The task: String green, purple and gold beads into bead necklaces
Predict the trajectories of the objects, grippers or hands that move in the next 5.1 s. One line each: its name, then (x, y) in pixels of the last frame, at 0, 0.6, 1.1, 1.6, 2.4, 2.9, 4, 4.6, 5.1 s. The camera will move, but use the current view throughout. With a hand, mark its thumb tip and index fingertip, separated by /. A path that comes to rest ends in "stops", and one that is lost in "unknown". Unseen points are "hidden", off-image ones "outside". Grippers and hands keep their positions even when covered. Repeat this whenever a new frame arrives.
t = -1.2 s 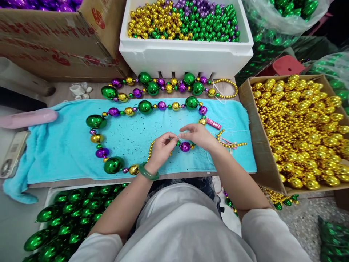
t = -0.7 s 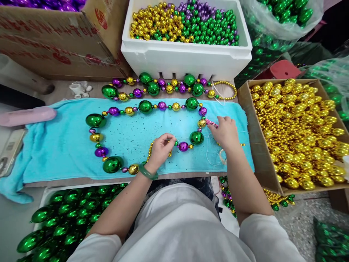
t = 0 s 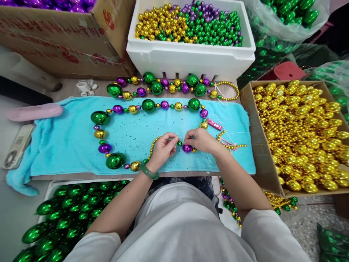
left hand: (179, 138)/(177, 139) (176, 138)/(176, 139) (172, 139)/(171, 140) (177, 151)/(179, 156) (178, 146)/(178, 151) (180, 138)/(178, 142) (180, 139)/(176, 145) (175, 137)/(171, 143) (178, 141)/(174, 145)
right hand: (185, 142)/(186, 144) (181, 136)/(185, 136) (178, 128)/(184, 130) (177, 138)/(181, 140) (179, 132)/(185, 132) (173, 123)/(180, 123) (181, 129)/(185, 128) (177, 126)/(182, 128) (176, 130)/(183, 130)

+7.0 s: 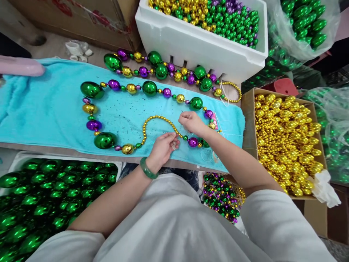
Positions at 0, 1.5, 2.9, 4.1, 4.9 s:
left hand: (176, 133)/(175, 135) (183, 136)/(181, 138) (181, 127)/(179, 129) (165, 119)/(162, 116) (159, 112)/(157, 106)
right hand: (178, 121)/(183, 123) (177, 114)/(184, 118) (177, 127)/(183, 124) (181, 134)/(178, 137) (193, 123)/(196, 124)

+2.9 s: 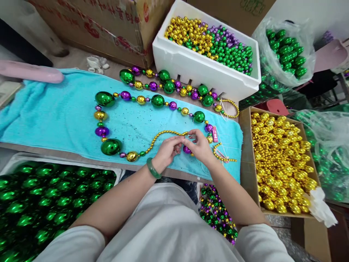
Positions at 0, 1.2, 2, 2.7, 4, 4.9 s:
left hand: (186, 138)/(183, 140) (171, 130)/(168, 127) (168, 124)/(165, 118) (187, 141)/(187, 143) (184, 137)/(182, 140) (179, 142)/(183, 144)
right hand: (182, 138)/(187, 135) (184, 144)/(181, 147) (198, 135)/(200, 136) (192, 141)/(193, 141) (185, 138)/(185, 141) (188, 146)/(185, 151)

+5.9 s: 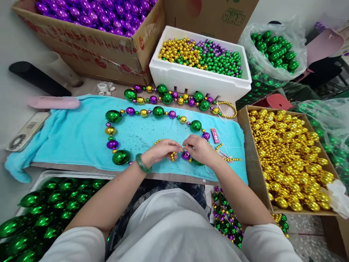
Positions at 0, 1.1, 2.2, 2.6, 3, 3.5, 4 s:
left hand: (185, 151)/(183, 152) (179, 149)/(180, 151) (177, 141)/(173, 143) (181, 144)/(177, 145) (177, 140)/(172, 142) (181, 144)/(177, 148) (185, 147)/(181, 151)
right hand: (186, 147)/(183, 148) (183, 150)/(181, 151) (193, 147)/(193, 147) (192, 132)/(195, 138) (188, 131)/(193, 138) (179, 142)/(185, 144) (184, 141)/(191, 144)

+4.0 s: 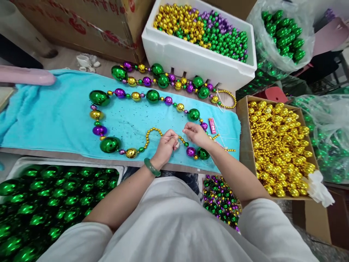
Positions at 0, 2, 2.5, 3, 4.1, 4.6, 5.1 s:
left hand: (181, 136)/(176, 140) (179, 141)/(180, 144) (179, 140)/(181, 142) (180, 139)/(181, 142) (185, 144)/(180, 147) (182, 145)/(180, 148) (179, 138)/(179, 142)
right hand: (180, 130)/(187, 133) (179, 124)/(186, 126) (179, 121)/(186, 124) unknown

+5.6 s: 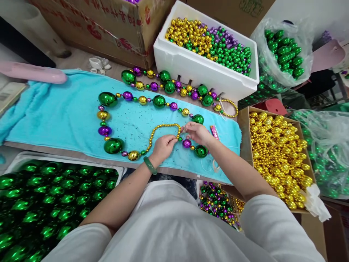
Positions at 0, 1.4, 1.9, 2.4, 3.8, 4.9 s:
left hand: (177, 139)/(177, 144) (173, 147)/(175, 148) (169, 135)/(173, 135) (174, 122)/(178, 120) (178, 138)/(185, 135) (178, 145)/(177, 148)
right hand: (184, 128)/(187, 129) (182, 131)/(187, 132) (185, 135)/(186, 129) (184, 138)/(184, 138) (182, 142)/(183, 142) (187, 140)/(186, 138)

